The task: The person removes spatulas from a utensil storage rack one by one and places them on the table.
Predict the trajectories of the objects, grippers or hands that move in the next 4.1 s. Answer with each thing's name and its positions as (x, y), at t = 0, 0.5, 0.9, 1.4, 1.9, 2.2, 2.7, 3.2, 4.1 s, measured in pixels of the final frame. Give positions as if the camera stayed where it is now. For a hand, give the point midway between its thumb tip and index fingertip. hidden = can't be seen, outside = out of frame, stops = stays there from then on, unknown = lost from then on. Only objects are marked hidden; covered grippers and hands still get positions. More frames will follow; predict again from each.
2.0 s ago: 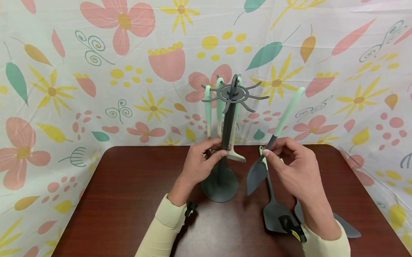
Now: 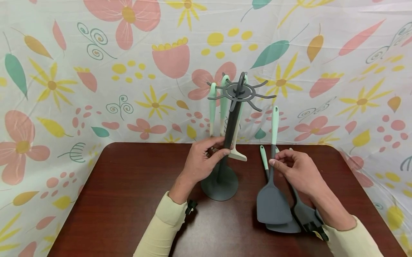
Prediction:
gray spatula with mint handle: (272, 163) (269, 170) (266, 175) (265, 179) (265, 181) (265, 183) (265, 184) stops
right hand: (278, 161) (274, 168) (272, 172) (270, 176) (271, 179) (271, 180) (271, 181) (271, 185) (270, 185)

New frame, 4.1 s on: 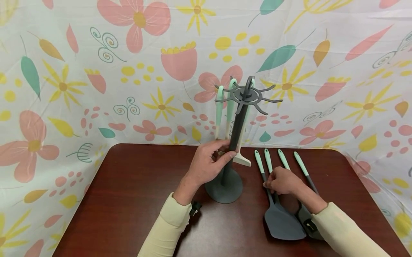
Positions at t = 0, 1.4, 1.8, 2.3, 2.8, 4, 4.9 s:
gray spatula with mint handle: (268, 189) (267, 190) (270, 213) stops
left hand: (243, 151) (242, 151) (242, 150) (243, 151) (243, 151) (242, 150) (217, 147)
right hand: (275, 188) (276, 188) (275, 183) (270, 175) (265, 167) (252, 149) (247, 147)

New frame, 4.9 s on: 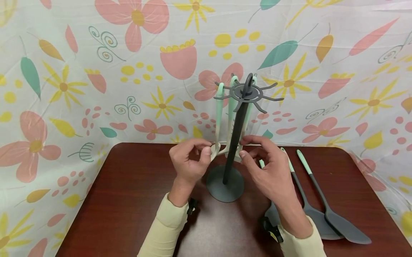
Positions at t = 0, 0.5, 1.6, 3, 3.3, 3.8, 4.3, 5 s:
left hand: (217, 146) (214, 140) (223, 138) (226, 143) (226, 144) (226, 145) (225, 144) (224, 141)
right hand: (248, 146) (245, 143) (240, 141) stops

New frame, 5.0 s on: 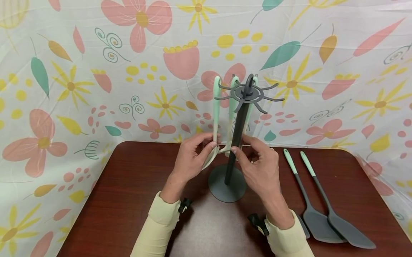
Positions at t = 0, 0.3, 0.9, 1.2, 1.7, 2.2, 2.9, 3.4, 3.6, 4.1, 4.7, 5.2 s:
white spatula with mint handle: (216, 126) (214, 126) (211, 128) (211, 129) (208, 134) (198, 148) (187, 169) (182, 179) (181, 180) (182, 184) (181, 187) (181, 189)
left hand: (225, 142) (224, 141) (220, 141) (220, 141) (216, 145) (206, 159) (194, 176) (190, 184) (188, 184) (189, 188) (188, 192) (187, 195)

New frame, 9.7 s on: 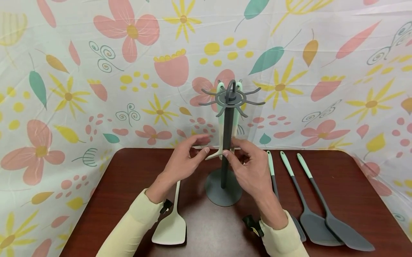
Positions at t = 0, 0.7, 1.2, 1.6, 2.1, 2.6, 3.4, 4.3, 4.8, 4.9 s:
white spatula with mint handle: (221, 125) (221, 125) (220, 125) (220, 125) (218, 121) (213, 121) (208, 122) (198, 125) (192, 130) (190, 131)
left hand: (216, 143) (229, 142) (230, 144) (229, 143) (228, 140) (225, 138) (220, 138) (211, 142) (205, 147) (204, 148)

